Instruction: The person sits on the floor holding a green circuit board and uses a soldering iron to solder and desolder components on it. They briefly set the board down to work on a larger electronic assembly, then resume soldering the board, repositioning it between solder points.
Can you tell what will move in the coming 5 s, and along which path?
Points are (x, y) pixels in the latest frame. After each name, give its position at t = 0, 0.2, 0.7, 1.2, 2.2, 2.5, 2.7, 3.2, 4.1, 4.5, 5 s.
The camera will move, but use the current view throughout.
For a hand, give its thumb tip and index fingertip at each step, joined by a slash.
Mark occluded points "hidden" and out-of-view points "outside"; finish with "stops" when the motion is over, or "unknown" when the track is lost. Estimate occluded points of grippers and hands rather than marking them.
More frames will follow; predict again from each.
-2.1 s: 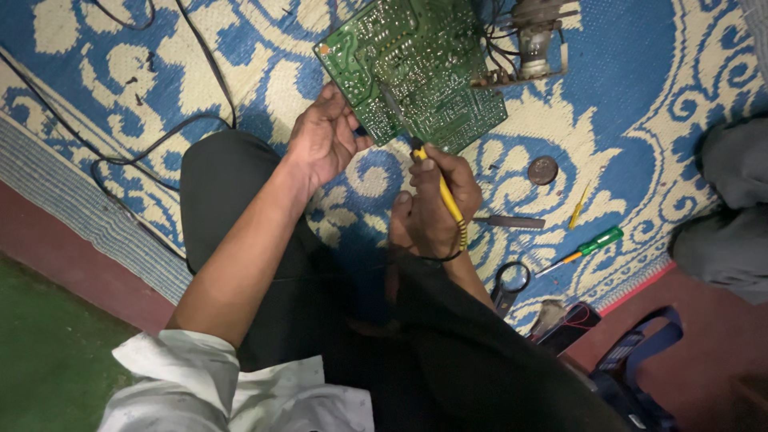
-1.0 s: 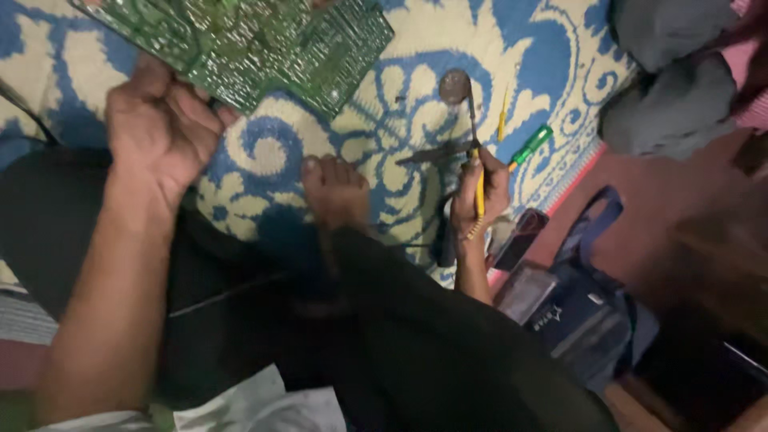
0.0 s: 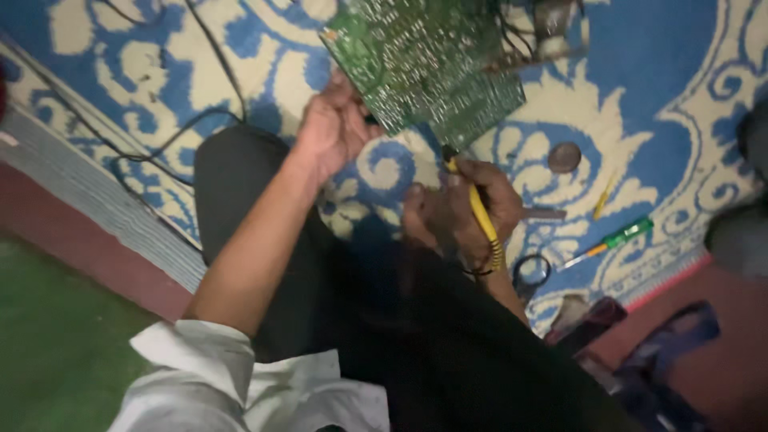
yellow-handled soldering iron: (458, 174) (435, 159) (435, 153) (435, 151) (444, 149) (442, 149) (438, 151) (570, 241) (439, 146) stops
left hand: (347, 84)/(359, 75) (353, 79)/(366, 66) (357, 79)/(366, 72) (357, 73)/(374, 65) (360, 75)/(372, 66) (358, 78)/(367, 64) (356, 75)/(367, 63) (346, 79)/(360, 69) (357, 75)/(367, 75) (357, 74)/(369, 75) (356, 72)/(372, 67)
right hand: (457, 181)/(463, 167) (432, 166)/(438, 149) (432, 155)/(437, 141) (431, 164)/(429, 151) (452, 154)/(450, 141) (450, 151)/(447, 141) (445, 157)/(442, 147) (576, 198)/(576, 193) (440, 157)/(444, 139) stops

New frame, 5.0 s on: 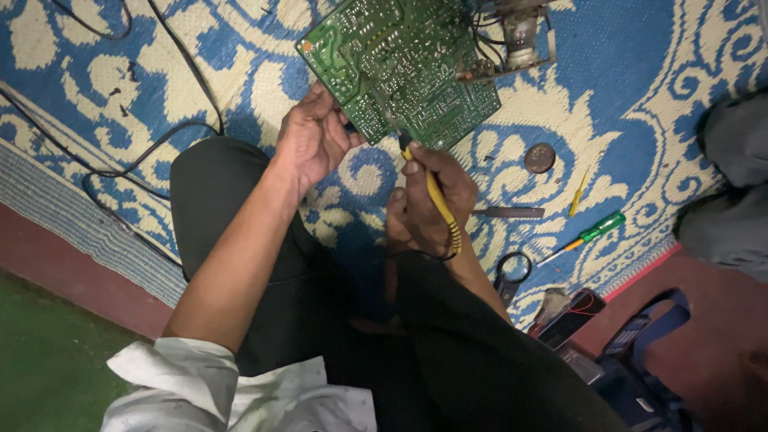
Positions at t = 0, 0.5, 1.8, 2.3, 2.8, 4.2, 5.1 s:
green circuit board: (400, 62) (400, 61) (381, 73) (390, 66) stops
yellow-handled soldering iron: (412, 158) (418, 157) (537, 230) (403, 169) (402, 161) (397, 164) (419, 211)
left hand: (330, 83)/(345, 79) (329, 84)/(343, 82) (315, 96)/(325, 92) (313, 82)/(348, 69) (315, 80)/(349, 66) stops
right hand: (416, 166)/(415, 146) (422, 164)/(419, 151) (546, 243)/(546, 232) (404, 173)/(405, 158) (398, 169)/(395, 161) (390, 172)/(396, 163) (413, 192)/(422, 185)

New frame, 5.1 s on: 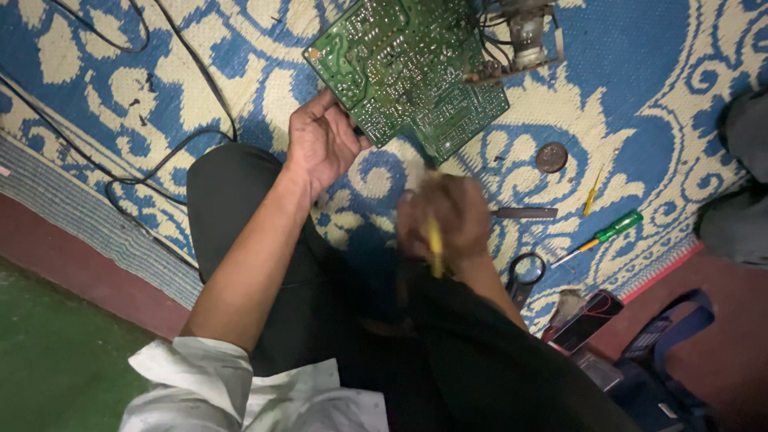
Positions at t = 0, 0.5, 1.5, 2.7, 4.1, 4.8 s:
green circuit board: (406, 70) (402, 64) (391, 93) (403, 66) (403, 68) (385, 78)
yellow-handled soldering iron: (430, 216) (576, 240) (554, 231) (416, 167) (420, 164) (589, 239)
left hand: (333, 85)/(366, 73) (321, 92)/(339, 95) (311, 103)/(303, 124) (330, 86)/(363, 75) (330, 86)/(365, 74) (307, 102)/(313, 110)
right hand: (424, 197)/(433, 190) (572, 239)/(568, 222) (561, 232)/(557, 230) (416, 173)/(419, 159) (421, 171)/(422, 160) (593, 255)/(606, 245)

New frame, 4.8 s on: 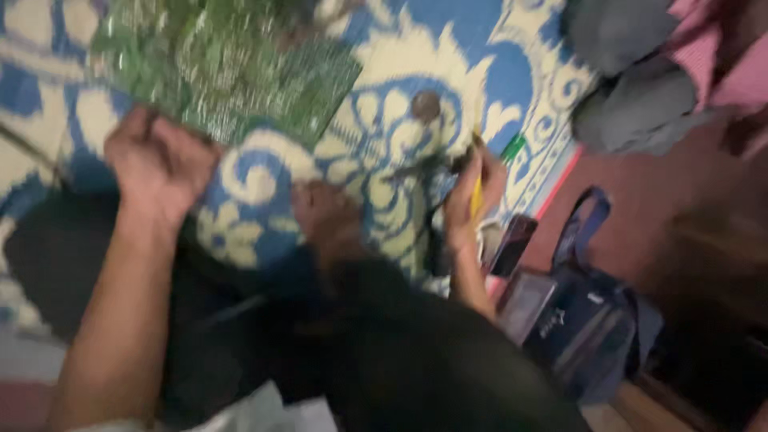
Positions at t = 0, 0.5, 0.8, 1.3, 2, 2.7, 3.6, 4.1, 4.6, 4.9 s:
green circuit board: (226, 62) (239, 64) (233, 48) (233, 47) (229, 46) (230, 46) (228, 57) (235, 58) (232, 48) (231, 45)
yellow-handled soldering iron: (476, 168) (402, 172) (301, 145) (274, 148) (274, 146) (283, 148) (461, 172) (369, 160) (284, 145) (280, 146)
left hand: (143, 112)/(152, 118) (140, 105)/(153, 129) (152, 89)/(189, 63) (152, 87)/(192, 65) (153, 89)/(192, 64) (153, 88)/(190, 63) (154, 109)/(182, 88) (156, 102)/(184, 86) (156, 90)/(195, 65) (158, 89)/(196, 64)
right hand: (483, 182)/(493, 168) (409, 171)/(404, 161) (302, 152)/(299, 140) (275, 165)/(263, 156) (276, 156)/(269, 147) (288, 150)/(283, 139) (456, 168)/(460, 154) (374, 159)/(375, 151) (285, 152)/(279, 139) (283, 151)/(279, 142)

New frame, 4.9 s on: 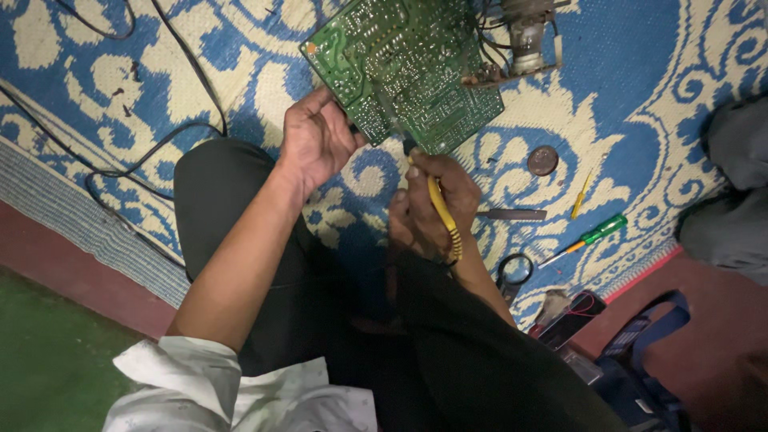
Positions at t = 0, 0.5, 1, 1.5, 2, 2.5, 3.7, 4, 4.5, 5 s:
green circuit board: (402, 64) (402, 63) (403, 63) (404, 63) (397, 81) (395, 77) (403, 71) stops
yellow-handled soldering iron: (416, 163) (416, 162) (417, 162) (419, 161) (579, 244) (530, 234) (409, 165) (406, 165) (413, 168) (407, 166)
left hand: (331, 82)/(366, 70) (328, 81)/(363, 68) (329, 80)/(363, 70) (326, 83)/(361, 68) (314, 83)/(316, 99) (309, 89)/(341, 93) (325, 85)/(361, 68) stops
right hand: (417, 168)/(417, 159) (417, 163)/(417, 156) (422, 169)/(419, 159) (421, 168)/(420, 157) (581, 242)/(586, 236) (531, 234)/(535, 227) (405, 170)/(407, 161) (404, 170)/(406, 160) (411, 168)/(412, 160) (405, 171)/(406, 162)

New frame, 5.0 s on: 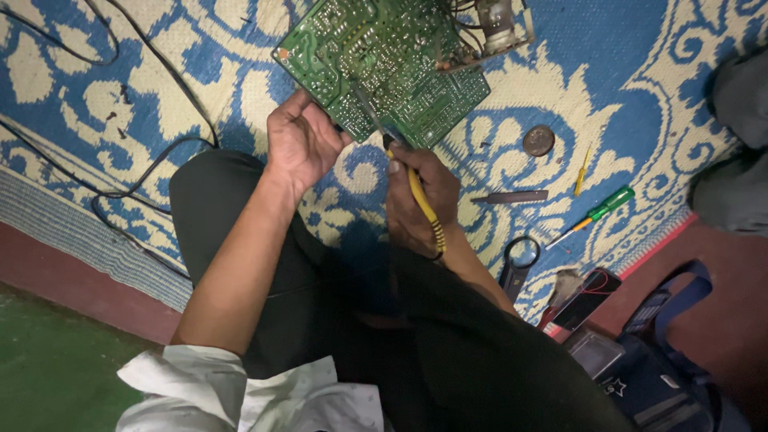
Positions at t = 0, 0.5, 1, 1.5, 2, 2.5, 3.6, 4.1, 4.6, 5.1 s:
green circuit board: (383, 62) (383, 62) (383, 63) (377, 65) (371, 78) (369, 66) stops
yellow-handled soldering iron: (396, 157) (396, 157) (444, 178) (543, 215) (549, 193) (562, 189) (13, 307) (40, 318) (74, 330) (74, 330)
small metal electronic component: hidden hidden hidden hidden hidden hidden hidden hidden (548, 52) (529, 146)
left hand: (308, 86)/(340, 65) (307, 83)/(343, 64) (309, 87)/(340, 64) (306, 94)/(315, 101) (299, 81)/(326, 76) (336, 138)/(341, 135) (43, 274)/(30, 265) (89, 282)/(80, 275) (91, 186)/(77, 168) (463, 165)/(474, 147)
right hand: (394, 163)/(395, 154) (397, 159)/(397, 151) (436, 176)/(445, 163) (548, 211)/(554, 193) (515, 203)/(530, 188) (511, 191)/(530, 175) (373, 222)/(358, 193) (537, 124)/(533, 119) (551, 45)/(549, 49) (541, 154)/(527, 139)

